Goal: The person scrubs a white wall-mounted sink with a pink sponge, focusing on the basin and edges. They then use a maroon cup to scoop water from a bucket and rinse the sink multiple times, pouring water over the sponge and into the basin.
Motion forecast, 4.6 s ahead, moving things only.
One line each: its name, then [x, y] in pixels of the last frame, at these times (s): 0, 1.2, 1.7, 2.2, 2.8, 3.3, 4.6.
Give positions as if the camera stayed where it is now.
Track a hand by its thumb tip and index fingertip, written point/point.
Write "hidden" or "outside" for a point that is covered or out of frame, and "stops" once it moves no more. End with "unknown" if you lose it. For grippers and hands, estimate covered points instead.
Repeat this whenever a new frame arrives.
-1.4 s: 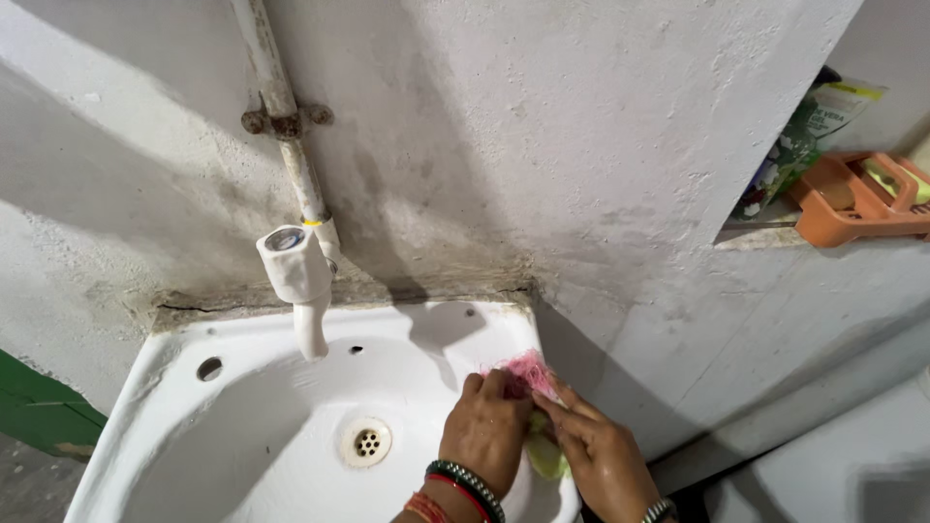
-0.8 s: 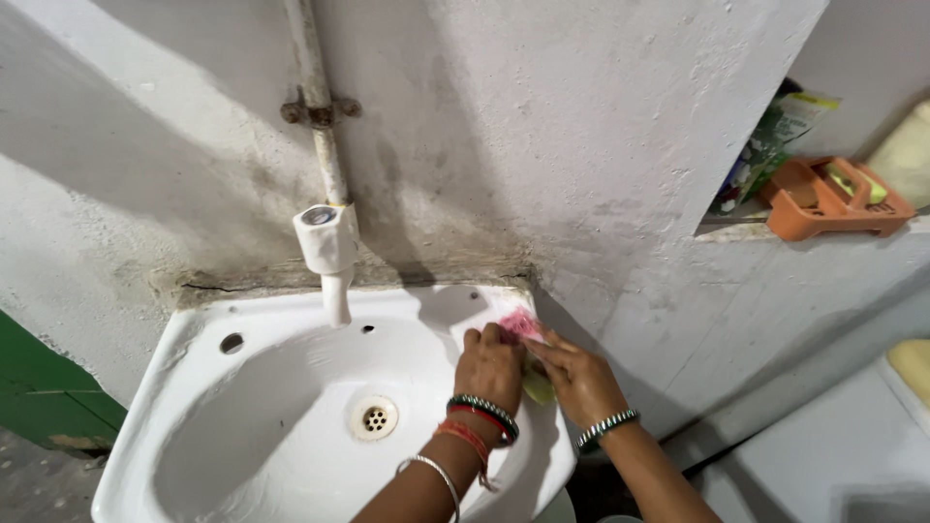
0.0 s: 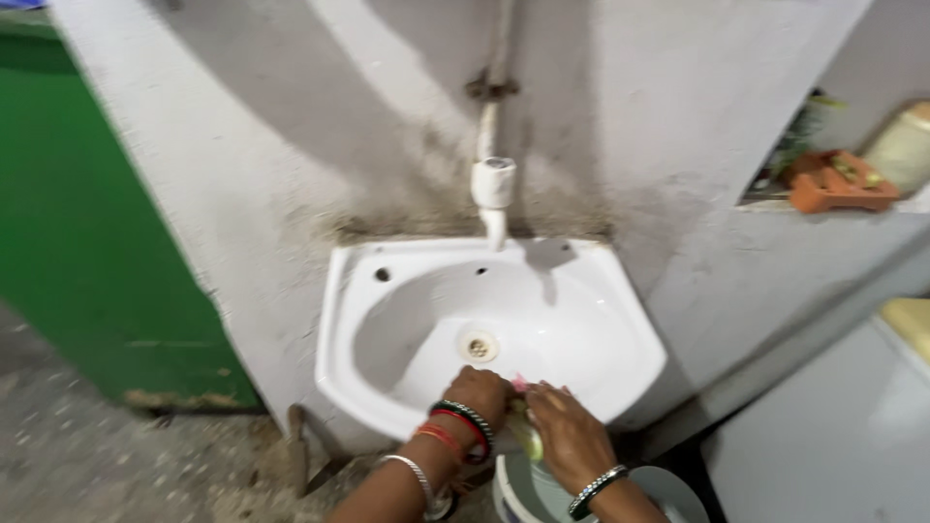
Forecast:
pink and yellow-green mesh scrubber: [520, 401] [347, 357] [379, 403] [384, 398] [355, 346] [395, 391] [603, 375]
left hand: [507, 404]/[507, 399] [334, 386]/[343, 376] [369, 446]/[386, 418] [372, 437]/[380, 407] [337, 386]/[351, 348] [383, 437]/[388, 392] [632, 420]/[614, 377]
right hand: [537, 415]/[529, 394] [370, 391]/[363, 375] [410, 441]/[393, 417] [401, 449]/[397, 412] [368, 401]/[367, 356] [427, 433]/[409, 396] [642, 398]/[621, 370]

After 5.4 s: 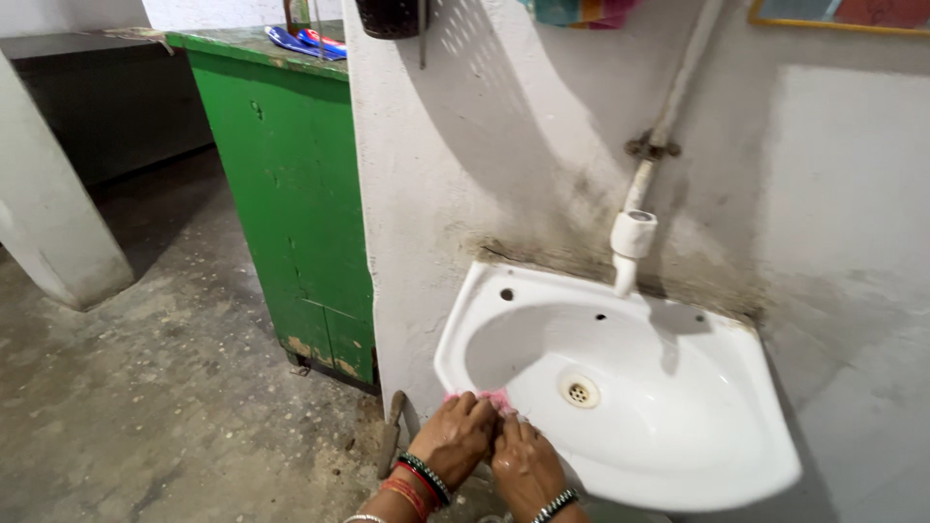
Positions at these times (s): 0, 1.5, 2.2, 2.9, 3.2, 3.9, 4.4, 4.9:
pink and yellow-green mesh scrubber: [496, 402] [558, 450] [610, 466] [467, 367] [475, 375] [618, 459] [500, 409] [465, 365]
left hand: [484, 436]/[485, 423] [562, 493]/[558, 473] [614, 511]/[611, 491] [448, 390]/[459, 380] [461, 404]/[465, 393] [627, 509]/[614, 497] [490, 443]/[491, 429] [443, 386]/[456, 379]
right hand: [505, 452]/[509, 437] [593, 499]/[582, 476] [643, 516]/[634, 490] [465, 414]/[468, 407] [486, 423]/[485, 411] [652, 513]/[645, 488] [511, 457]/[511, 443] [464, 418]/[468, 410]

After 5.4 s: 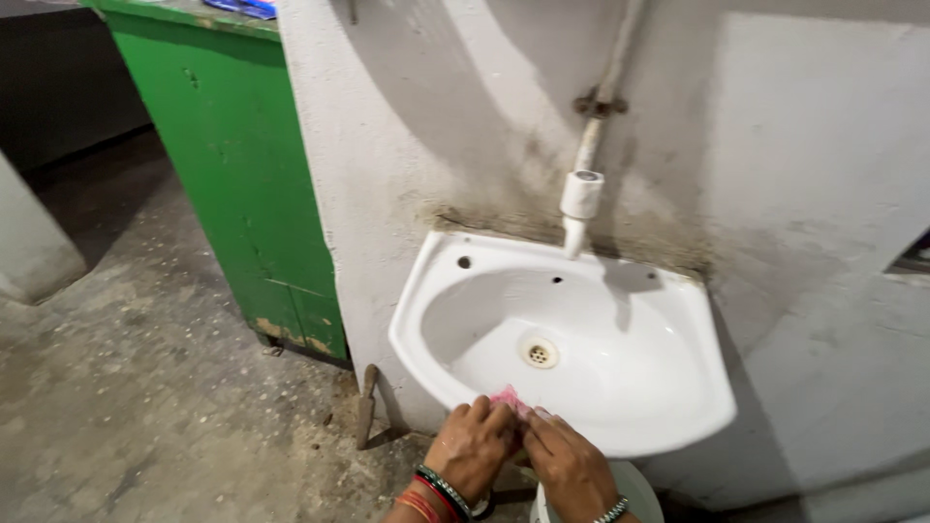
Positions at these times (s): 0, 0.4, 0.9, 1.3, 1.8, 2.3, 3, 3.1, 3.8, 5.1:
pink and yellow-green mesh scrubber: [510, 402] [642, 425] [696, 410] [693, 360] [677, 320] [690, 297] [703, 284] [698, 285] [699, 302] [719, 378]
left hand: [510, 443]/[503, 434] [651, 470]/[638, 455] [691, 451]/[696, 403] [692, 383]/[696, 355] [682, 328]/[689, 317] [690, 305]/[695, 301] [692, 296]/[688, 291] [694, 305]/[685, 296] [694, 313]/[690, 305] [724, 406]/[719, 387]
right hand: [537, 443]/[530, 427] [680, 461]/[669, 437] [712, 443]/[695, 404] [704, 375]/[696, 352] [693, 352]/[682, 334] [690, 320]/[690, 301] [699, 310]/[694, 290] [701, 322]/[699, 304] [704, 334]/[705, 311] [743, 414]/[730, 381]

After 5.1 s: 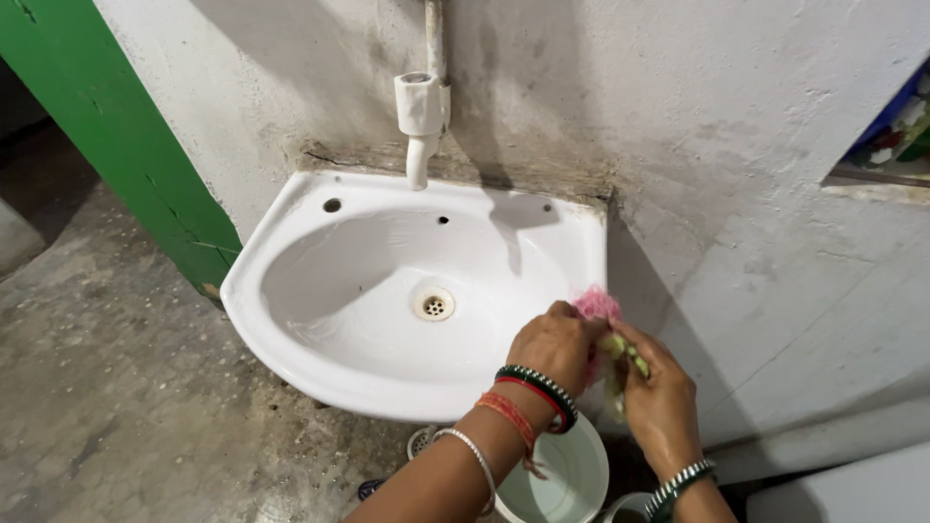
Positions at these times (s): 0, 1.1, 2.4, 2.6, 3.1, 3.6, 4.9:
pink and yellow-green mesh scrubber: [602, 323] [582, 239] [590, 218] [591, 246] [584, 342] [583, 263] [575, 319]
left hand: [596, 354]/[599, 333] [572, 262]/[569, 256] [580, 248]/[580, 242] [576, 273]/[577, 269] [562, 377]/[575, 373] [570, 293]/[577, 288] [551, 350]/[561, 340]
right hand: [628, 362]/[617, 325] [595, 275]/[581, 247] [607, 249]/[590, 230] [605, 272]/[587, 255] [606, 389]/[587, 355] [604, 288]/[588, 270] [597, 352]/[573, 326]

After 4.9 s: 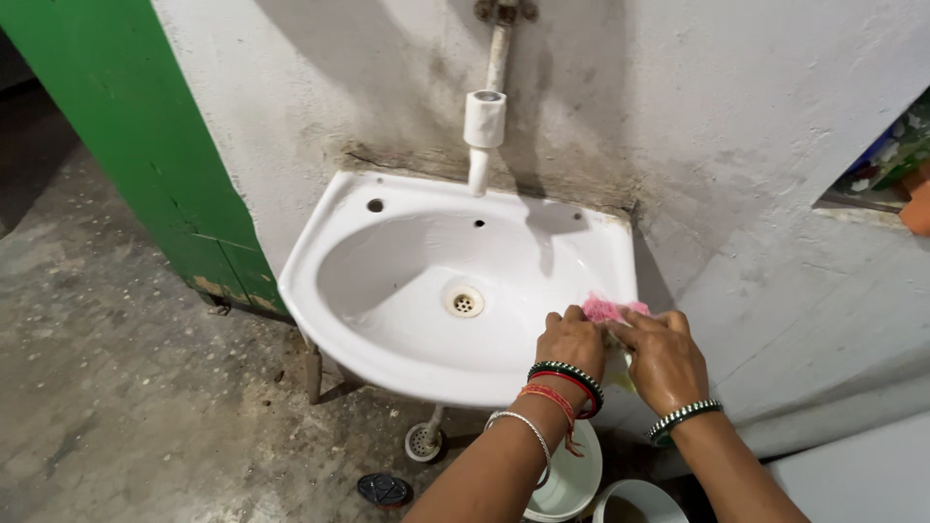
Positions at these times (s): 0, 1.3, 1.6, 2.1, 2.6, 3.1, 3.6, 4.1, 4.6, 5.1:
pink and yellow-green mesh scrubber: [612, 318] [343, 304] [345, 261] [377, 192] [371, 186] [367, 198] [344, 243] [333, 317] [379, 397] [397, 352]
left hand: [590, 346]/[597, 337] [323, 327]/[336, 310] [329, 281]/[334, 274] [381, 214]/[379, 216] [373, 218]/[367, 194] [362, 209]/[364, 187] [336, 240]/[349, 229] [334, 320]/[322, 297] [399, 416]/[372, 395] [378, 380]/[382, 340]
right hand: [633, 347]/[610, 324] [366, 336]/[357, 319] [372, 291]/[357, 274] [401, 212]/[397, 191] [398, 214]/[382, 188] [374, 187]/[368, 184] [347, 222]/[333, 223] [318, 292]/[305, 293] [383, 414]/[349, 398] [427, 383]/[404, 351]

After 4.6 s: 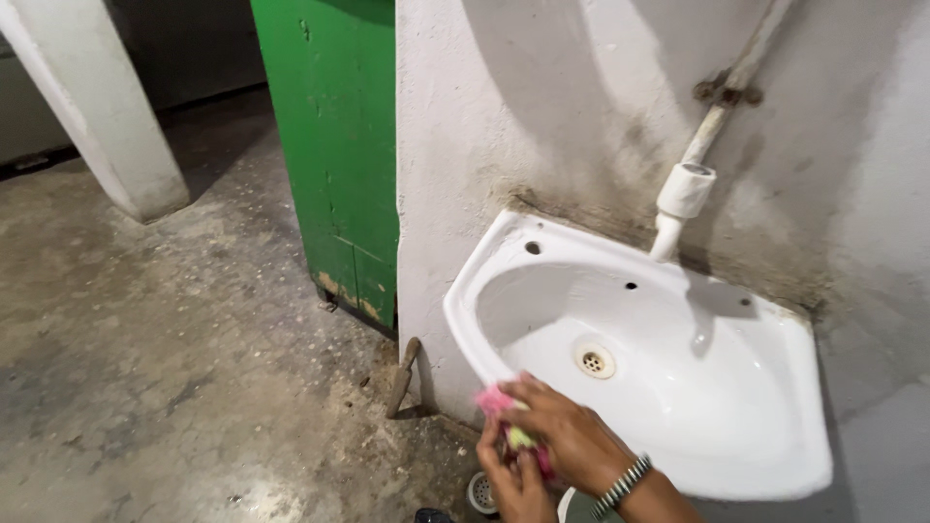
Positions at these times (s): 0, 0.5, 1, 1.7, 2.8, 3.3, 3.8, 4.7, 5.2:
pink and yellow-green mesh scrubber: [511, 421] [538, 381] [504, 341] [498, 339] [498, 311] [562, 378] [494, 307] [728, 448] [625, 406]
left hand: [523, 447]/[497, 418] [516, 403]/[529, 366] [483, 342]/[500, 327] [471, 364]/[499, 330] [480, 340]/[487, 328] [548, 419]/[550, 396] [478, 330]/[492, 315] [731, 494]/[714, 478] [608, 431]/[606, 429]
right hand: [521, 439]/[490, 413] [561, 422]/[543, 383] [531, 417]/[500, 341] [507, 370]/[514, 346] [512, 361]/[508, 329] [588, 438]/[577, 400] [495, 351]/[498, 331] [780, 500]/[741, 468] [656, 457]/[633, 418]

